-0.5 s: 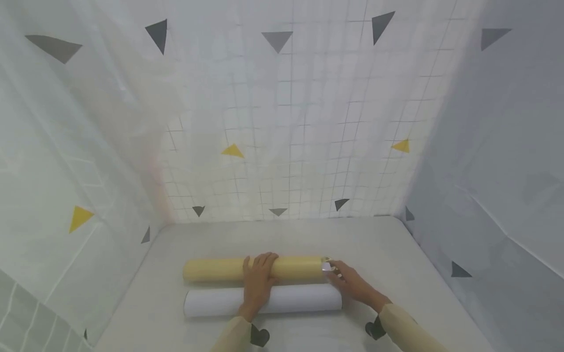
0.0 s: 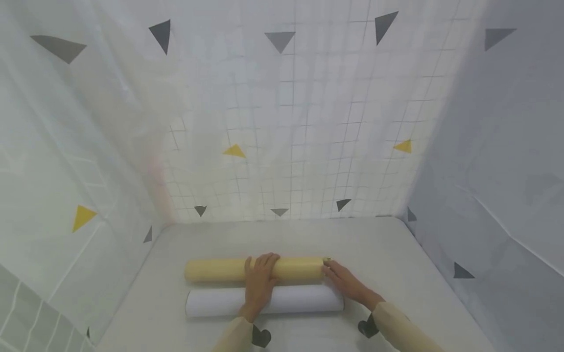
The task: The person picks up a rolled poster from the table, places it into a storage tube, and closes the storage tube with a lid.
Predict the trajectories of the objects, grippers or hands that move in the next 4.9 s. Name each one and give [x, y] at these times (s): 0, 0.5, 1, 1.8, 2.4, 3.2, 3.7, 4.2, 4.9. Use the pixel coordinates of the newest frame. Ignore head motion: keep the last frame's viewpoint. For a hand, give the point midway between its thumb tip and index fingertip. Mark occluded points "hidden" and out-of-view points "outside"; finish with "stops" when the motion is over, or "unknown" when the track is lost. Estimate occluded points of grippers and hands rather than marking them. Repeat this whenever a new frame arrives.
round gold metal lid: [329, 262] [329, 262] [330, 265] [331, 267] [336, 269] [342, 274] [342, 270] [337, 271] [330, 261]
right hand: [328, 264] [325, 272] [341, 267] [331, 268] [339, 270] [344, 269] [344, 263] [339, 274] [332, 258]

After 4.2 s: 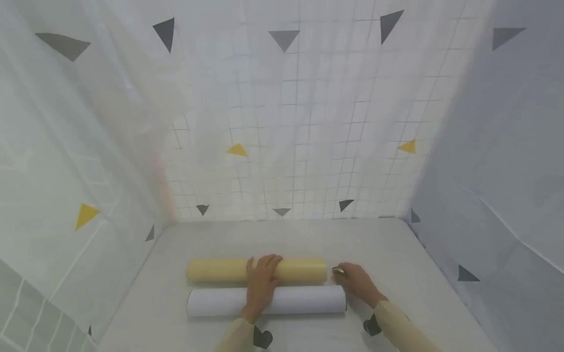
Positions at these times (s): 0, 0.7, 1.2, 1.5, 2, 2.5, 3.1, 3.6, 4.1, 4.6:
round gold metal lid: [338, 272] [332, 262] [328, 265] [328, 266] [326, 264] [325, 261] [325, 259] hidden hidden hidden
right hand: [340, 275] [334, 258] [329, 255] [330, 255] [328, 250] [323, 248] [320, 249] [320, 250] [317, 255] [317, 261]

